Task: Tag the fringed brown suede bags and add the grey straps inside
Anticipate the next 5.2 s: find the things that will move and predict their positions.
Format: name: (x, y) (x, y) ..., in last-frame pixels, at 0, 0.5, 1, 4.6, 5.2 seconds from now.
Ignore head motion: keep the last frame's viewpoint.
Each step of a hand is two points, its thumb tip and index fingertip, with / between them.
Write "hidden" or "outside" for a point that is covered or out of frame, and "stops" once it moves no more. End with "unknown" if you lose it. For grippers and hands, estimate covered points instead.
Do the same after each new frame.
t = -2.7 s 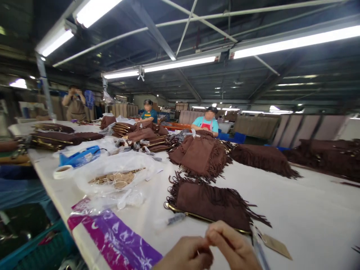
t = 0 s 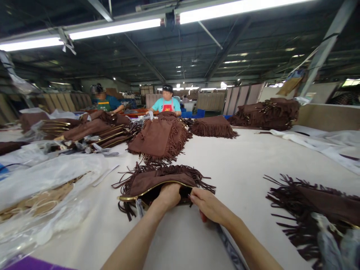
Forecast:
fringed brown suede bag with gold zipper: (162, 187) (161, 190) (161, 190) (157, 199) (166, 197)
coiled grey strap in plastic wrap: hidden hidden hidden outside (150, 226)
left hand: (177, 192)/(186, 185) (180, 192)/(187, 192) (178, 196)/(189, 192) outside/(42, 253) (150, 225)/(157, 217)
right hand: (193, 196)/(193, 203) (191, 196)/(190, 200) (191, 197)/(189, 200) (175, 212)/(179, 216) (180, 210)/(182, 214)

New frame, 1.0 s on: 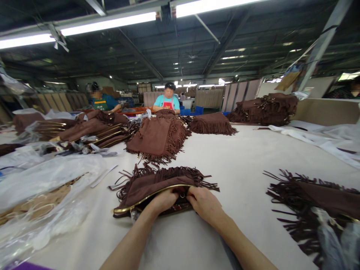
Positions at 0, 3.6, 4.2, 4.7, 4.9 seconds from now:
fringed brown suede bag with gold zipper: (160, 191) (156, 200) (166, 198) (176, 194) (171, 195)
coiled grey strap in plastic wrap: hidden outside (150, 228) (155, 223) (166, 231)
left hand: (178, 196)/(189, 191) outside/(32, 265) (150, 227)/(156, 218) (157, 189)/(158, 192) (168, 194)/(169, 198)
right hand: (191, 196)/(188, 199) (175, 212)/(179, 216) (180, 210)/(182, 214) (182, 210)/(182, 212) (183, 207)/(183, 210)

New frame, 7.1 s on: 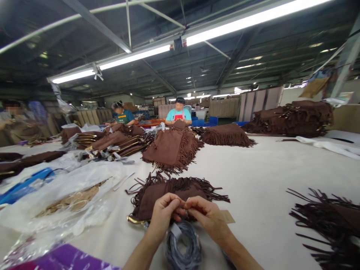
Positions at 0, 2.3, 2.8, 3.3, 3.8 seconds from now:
fringed brown suede bag with gold zipper: (173, 197) (171, 199) (170, 200) (172, 202) (170, 205)
coiled grey strap in plastic wrap: (183, 246) (181, 247) (189, 259) (187, 257) (187, 243)
left hand: (181, 200)/(181, 204) (186, 214)/(192, 216) (184, 215)/(188, 221) (168, 218)/(176, 205) (163, 199)/(164, 204)
right hand: (188, 210)/(187, 210) (189, 212)/(189, 215) (190, 211)/(189, 216) (189, 258)/(188, 256) outside

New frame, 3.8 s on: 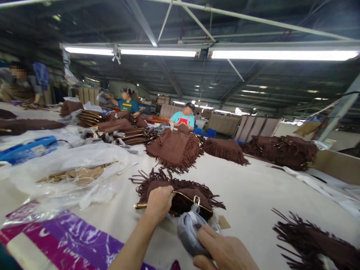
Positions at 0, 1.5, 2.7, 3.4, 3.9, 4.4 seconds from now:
fringed brown suede bag with gold zipper: (177, 197) (166, 192) (163, 190) (163, 200) (161, 204) (168, 199)
coiled grey strap in plastic wrap: (193, 232) (166, 204) hidden hidden hidden hidden
left hand: (172, 191)/(171, 196) (138, 205)/(143, 204) (148, 188)/(147, 190) (150, 196)/(147, 199) (155, 196)/(152, 200) (148, 190)/(145, 195)
right hand: (204, 260)/(203, 256) (176, 224)/(170, 220) (169, 193)/(168, 197) (190, 203)/(193, 216) (187, 196)/(181, 202) (202, 175)/(207, 185)

